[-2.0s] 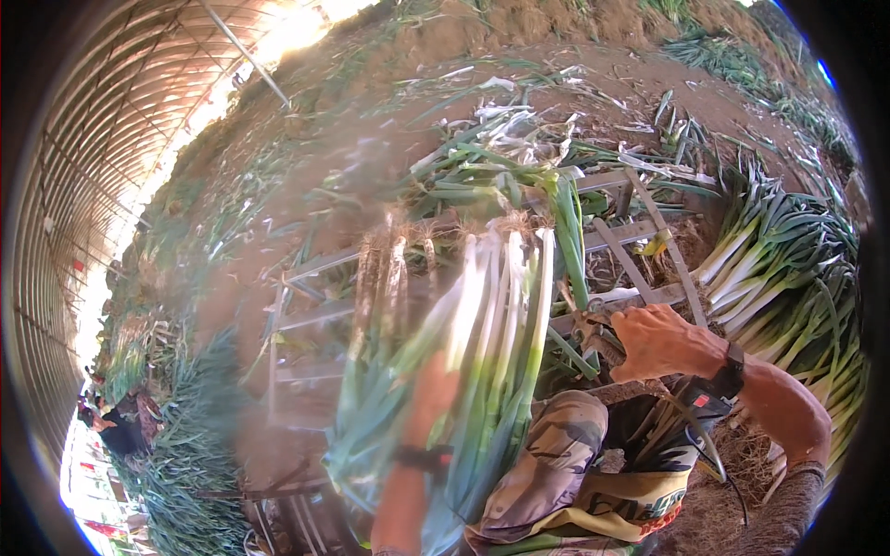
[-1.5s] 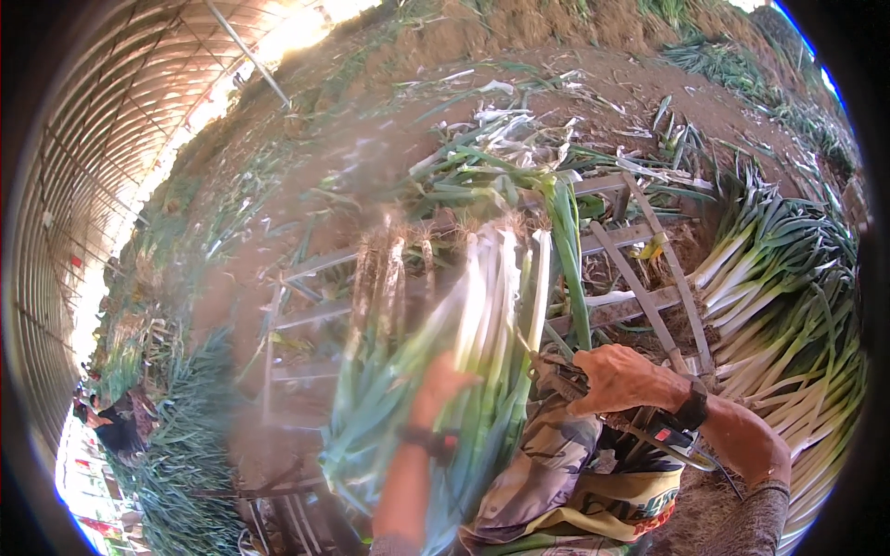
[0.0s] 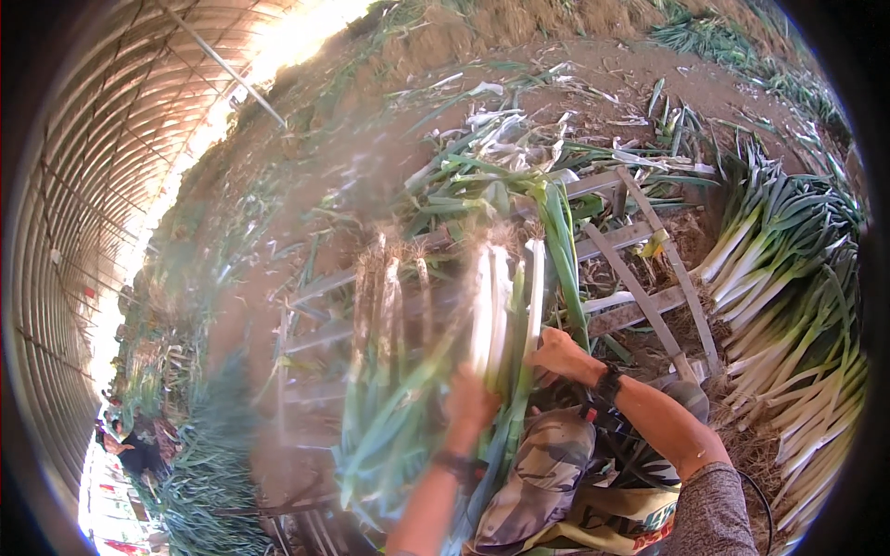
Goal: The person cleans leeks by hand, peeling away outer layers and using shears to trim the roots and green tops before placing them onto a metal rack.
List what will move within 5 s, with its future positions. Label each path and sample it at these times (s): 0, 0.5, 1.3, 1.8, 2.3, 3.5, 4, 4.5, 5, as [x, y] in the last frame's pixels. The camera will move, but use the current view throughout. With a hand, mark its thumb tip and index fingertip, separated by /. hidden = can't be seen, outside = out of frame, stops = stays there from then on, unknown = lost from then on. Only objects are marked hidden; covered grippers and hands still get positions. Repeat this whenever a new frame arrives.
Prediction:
bunch of peeled leeks: [484, 364] [446, 353] [485, 361] [470, 367] [423, 399] [405, 474] [388, 455] [405, 465] [380, 491]
left hand: [493, 391]/[466, 369] [461, 377]/[422, 357] [489, 390]/[479, 346] [495, 389]/[468, 372] [450, 419]/[426, 400] [418, 504]/[394, 468] [400, 480]/[393, 451] [416, 499]/[416, 467] [380, 511]/[380, 499]
right hand: [526, 358]/[537, 356] [509, 354]/[506, 360] [506, 350]/[475, 344] [486, 355]/[487, 357] [498, 351]/[499, 278] [583, 221]/[579, 211] [457, 329]/[448, 248] [496, 238]/[489, 215] [520, 298]/[483, 277]

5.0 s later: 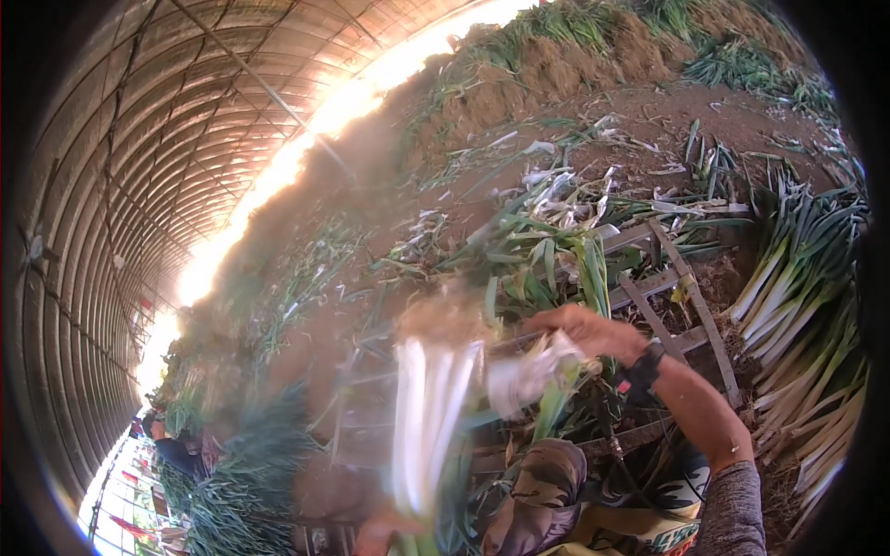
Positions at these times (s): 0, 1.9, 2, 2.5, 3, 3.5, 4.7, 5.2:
bunch of peeled leeks: [414, 503] [472, 481] [482, 483] [368, 456] [218, 378] [347, 352] [657, 184] [698, 294]
left hand: [411, 521]/[413, 512] [497, 496]/[467, 474] [502, 497]/[480, 471] [375, 476]/[371, 451] [233, 386]/[225, 377] [345, 359]/[340, 335] [615, 279]/[652, 209] [470, 410]/[471, 383]
right hand: [550, 340]/[520, 322] [539, 342]/[537, 319] [537, 343]/[533, 320] [599, 337]/[594, 313] [661, 389]/[649, 369] [578, 403]/[562, 331] [701, 282]/[715, 245] [767, 355]/[777, 351]

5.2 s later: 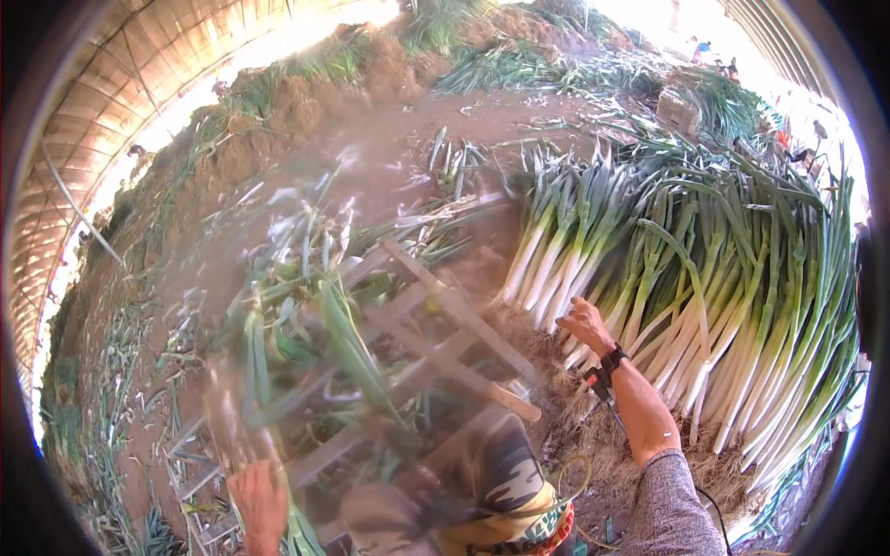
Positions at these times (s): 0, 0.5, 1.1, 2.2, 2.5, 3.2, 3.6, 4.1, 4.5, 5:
metal shears-like tool with hose: [383, 440] [383, 440] [412, 424] [337, 490] [341, 510] [328, 459] [313, 432] [289, 412] [348, 470] [329, 475]
slender leek: [275, 492] [275, 492] [279, 500] [295, 491] [291, 497] [282, 497] [273, 497] [268, 493] [230, 506] [239, 513]
left hand: [281, 488]/[266, 464] [333, 527]/[319, 516] [315, 505]/[300, 500] [345, 489]/[336, 485] [342, 486]/[334, 483] [347, 486]/[338, 482] [348, 488]/[340, 484] [348, 488]/[337, 482] [326, 487]/[315, 471] [318, 496]/[304, 494]
right hand: [558, 318]/[569, 309] [449, 417]/[446, 392] [448, 444]/[429, 410] [355, 508]/[368, 475] [361, 530]/[367, 492] [346, 478]/[351, 448] [328, 446]/[330, 422] [303, 432]/[309, 407] [376, 488]/[367, 449] [358, 493]/[353, 459]

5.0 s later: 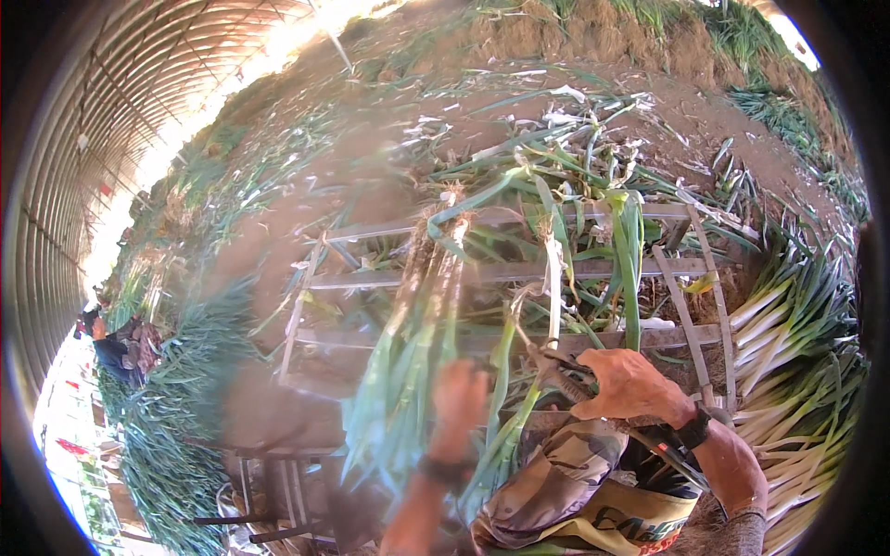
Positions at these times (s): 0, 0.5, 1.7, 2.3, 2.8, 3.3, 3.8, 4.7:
metal shears-like tool with hose: [559, 371] [544, 386] [530, 426] [540, 359] [535, 311] [540, 375] [530, 380] [494, 352]
thin leek with bent tip: [451, 331] [479, 352] [481, 365] [486, 363] [486, 359] [477, 356] [496, 366] [496, 366]
thick leek: [427, 327] [427, 327] [427, 327] [427, 327] [427, 327] [427, 327] [437, 344] [447, 355]
left hand: [485, 375]/[472, 364] [489, 387]/[476, 370] [473, 397]/[472, 381] [480, 395]/[475, 380] [481, 395]/[473, 380] [477, 382]/[468, 371] [444, 381]/[429, 369] [455, 390]/[436, 374]
right hand: [580, 406]/[592, 371] [559, 417]/[575, 383] [550, 450]/[556, 422] [552, 389]/[571, 365] [542, 341]/[560, 322] [558, 406]/[569, 376] [551, 414]/[566, 382] [513, 384]/[523, 357]

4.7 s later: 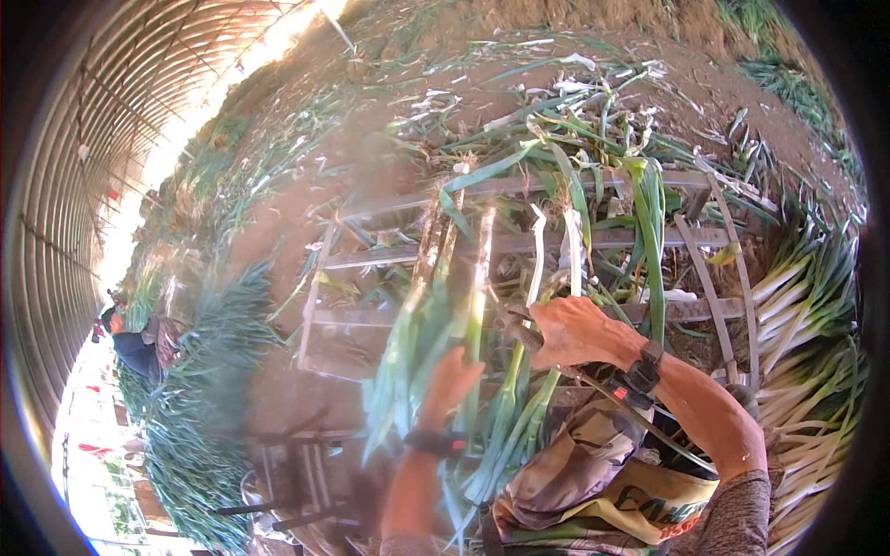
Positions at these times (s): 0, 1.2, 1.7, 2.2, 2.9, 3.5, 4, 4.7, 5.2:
metal shears-like tool with hose: [520, 327] [521, 281] [529, 386] [580, 330] hidden hidden hidden hidden hidden
thick leek: [473, 331] [472, 330] [460, 326] [479, 316] [475, 299] [557, 316] [567, 309] [561, 318] [560, 322]
withered yellow-brown leaf strip: hidden hidden hidden hidden hidden [477, 412] [461, 416] [316, 379] [386, 399]
left hand: [481, 366]/[461, 350] [481, 361]/[461, 354] [449, 361]/[458, 349] [480, 350]/[477, 339] [480, 313]/[469, 295] [450, 435]/[455, 409] [409, 444]/[408, 435] [230, 363]/[207, 344] [513, 412]/[500, 380]
right hand: [540, 360]/[550, 331] [535, 309]/[549, 292] [558, 404]/[565, 380] [602, 370]/[607, 328] [560, 337]/[566, 293] [545, 277]/[546, 277] [556, 267]/[555, 266] [555, 268]/[559, 276] [559, 270]/[572, 284]

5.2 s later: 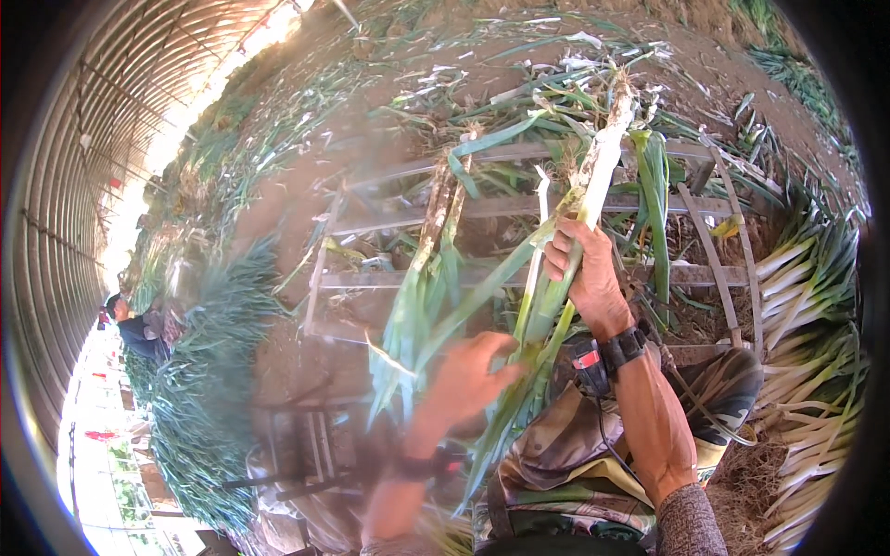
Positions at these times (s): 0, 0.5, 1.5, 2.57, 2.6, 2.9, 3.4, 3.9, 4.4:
metal shears-like tool with hose: hidden hidden [608, 348] [569, 407] [578, 395] [650, 293] [650, 294] [649, 308] [622, 271]
thick leek: [567, 264] [532, 275] [444, 259] [449, 272] [450, 271] [474, 273] [494, 289] [511, 297] [510, 302]
left hand: [520, 365]/[508, 334] [548, 303]/[548, 290] [470, 270]/[443, 261] [462, 279]/[454, 268] [465, 280]/[459, 270] [484, 291]/[484, 284] [504, 302]/[502, 298] [518, 306]/[505, 303] [463, 270]/[443, 256]
right hand: [565, 222]/[577, 237] [539, 260]/[528, 243] [631, 408]/[615, 332] [585, 448]/[565, 405] [592, 439]/[576, 397] [658, 337]/[664, 275] [651, 324]/[665, 291] [647, 344]/[667, 288] [631, 311]/[634, 269]

